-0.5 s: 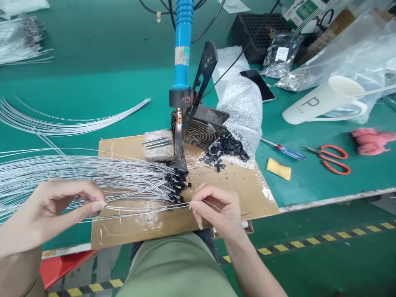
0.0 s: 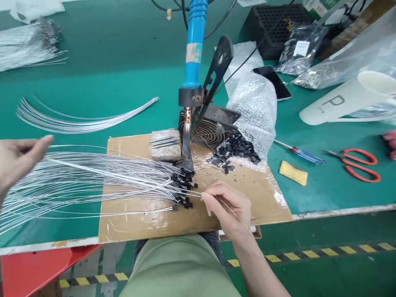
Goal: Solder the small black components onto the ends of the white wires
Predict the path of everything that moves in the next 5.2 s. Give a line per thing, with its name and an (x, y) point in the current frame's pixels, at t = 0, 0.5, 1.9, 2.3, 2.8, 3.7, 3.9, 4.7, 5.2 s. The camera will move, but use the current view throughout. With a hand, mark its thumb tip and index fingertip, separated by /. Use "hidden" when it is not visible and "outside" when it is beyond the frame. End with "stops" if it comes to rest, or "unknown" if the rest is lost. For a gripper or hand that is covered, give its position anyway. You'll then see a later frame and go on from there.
thin silver solder wire: (230, 210) (214, 211) (218, 198) (217, 200) (214, 193) (218, 190) (218, 189) (215, 190) (214, 191)
small bunch of white wires: (121, 177) (130, 185) (125, 185) (123, 186) (124, 184) stops
right hand: (202, 194)/(203, 206) (186, 198)/(187, 206) (187, 186)/(184, 191) (190, 185)/(186, 191) (187, 181)/(181, 180) (187, 183)/(186, 188) (187, 183)/(185, 187) (190, 178)/(185, 182) (189, 177)/(185, 180)

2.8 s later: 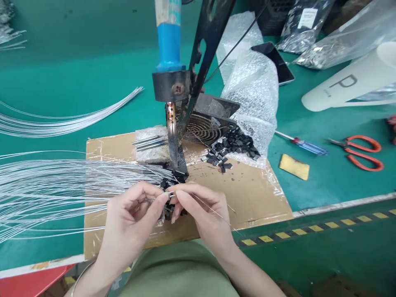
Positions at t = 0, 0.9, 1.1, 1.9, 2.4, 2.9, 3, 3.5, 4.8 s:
right hand: (177, 194)/(170, 193) (177, 197)/(176, 202) (177, 197)/(175, 200) (180, 191)/(174, 195) (179, 190)/(175, 193) (175, 192)/(172, 192) (175, 193)/(173, 192) (176, 193)/(175, 196) (181, 192)/(178, 193)

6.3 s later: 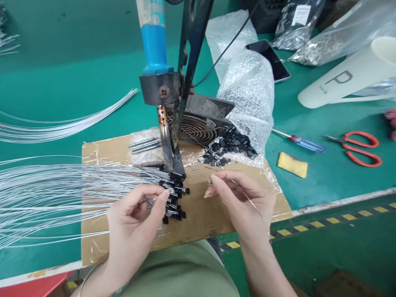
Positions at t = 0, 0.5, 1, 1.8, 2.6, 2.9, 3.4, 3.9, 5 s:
thin silver solder wire: (249, 200) (213, 206) stops
small bunch of white wires: (94, 209) (94, 206) (95, 205) (94, 196) (94, 188) stops
small black component: (210, 181) (173, 191) (173, 191) (170, 180) (172, 173) stops
left hand: (163, 192)/(163, 198) (164, 197)/(168, 202) (166, 197)/(170, 204) (166, 185)/(166, 192) (164, 176)/(163, 182) stops
right hand: (210, 177)/(212, 176) (177, 190)/(174, 191) (175, 189)/(173, 192) (200, 185)/(194, 191) (187, 183)/(196, 198) (188, 183)/(195, 198) (187, 184)/(195, 199) (185, 185)/(194, 197) (185, 183)/(193, 196)

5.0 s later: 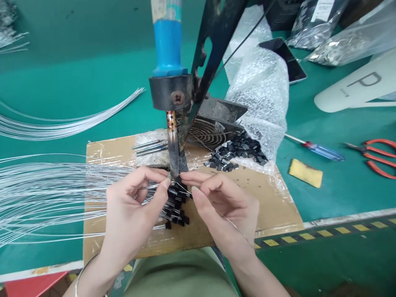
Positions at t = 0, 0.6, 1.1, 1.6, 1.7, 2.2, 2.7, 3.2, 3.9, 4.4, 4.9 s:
thin silver solder wire: (220, 214) (220, 214) (218, 215) (217, 216) (217, 216) (215, 219) (214, 220) (213, 221) (214, 222) (214, 223) (215, 214)
left hand: (168, 181)/(168, 187) (167, 182)/(167, 188) (166, 183)/(168, 190) (167, 183)/(168, 189) (166, 183)/(167, 190) (166, 183)/(168, 190) (166, 183)/(168, 190) (166, 184)/(168, 191) (166, 184)/(168, 192) (166, 184)/(167, 193) (160, 188)/(165, 189)
right hand: (190, 189)/(199, 204) (191, 188)/(198, 204) (191, 188)/(197, 203) (189, 190)/(195, 205) (190, 190)/(195, 205) (187, 194)/(192, 206) (186, 195)/(191, 206) (186, 194)/(189, 204) (185, 194)/(189, 203) (185, 195)/(188, 204) (194, 191)/(196, 201)

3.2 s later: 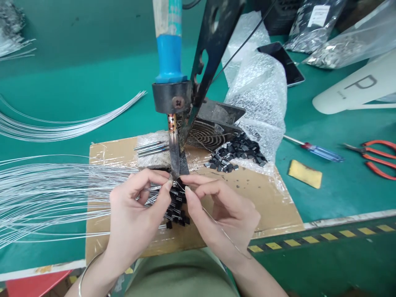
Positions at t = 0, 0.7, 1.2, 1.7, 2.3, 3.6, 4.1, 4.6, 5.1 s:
thin silver solder wire: (213, 219) (214, 220) (214, 221) (215, 213) (287, 203) (276, 218) (228, 251) (221, 245) (222, 252)
small bunch of white wires: hidden hidden hidden hidden (86, 125) (79, 193) (106, 221) (96, 213) (93, 215)
left hand: (167, 184)/(169, 190) (168, 184)/(169, 192) (167, 184)/(168, 192) (162, 188)/(167, 189) (101, 115)/(98, 112) (61, 194)/(54, 206) (108, 207)/(111, 209) (108, 114)/(106, 117) (113, 114)/(113, 117)
right hand: (187, 194)/(190, 203) (186, 194)/(189, 203) (186, 195)/(189, 203) (194, 191)/(197, 201) (257, 171)/(263, 181) (260, 185)/(244, 195) (179, 224)/(187, 241) (184, 221)/(189, 238) (182, 226)/(188, 241)

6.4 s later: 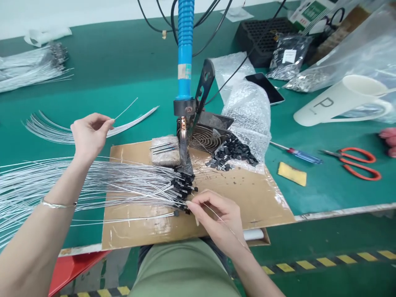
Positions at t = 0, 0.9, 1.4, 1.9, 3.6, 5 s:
thin silver solder wire: (223, 221) (223, 220) (233, 212) (222, 212) (218, 196) (215, 193)
small bunch of white wires: (121, 200) (133, 201) (129, 180) (136, 190) (132, 188) (130, 190)
single white wire: (102, 130) (96, 146) stops
left hand: (114, 121)/(113, 123) (140, 199)/(137, 206) unknown
right hand: (189, 202)/(194, 215) (185, 203)/(191, 212) (204, 201)/(206, 213) (191, 199)/(193, 209) (189, 190)/(187, 191) (192, 184)/(185, 184)

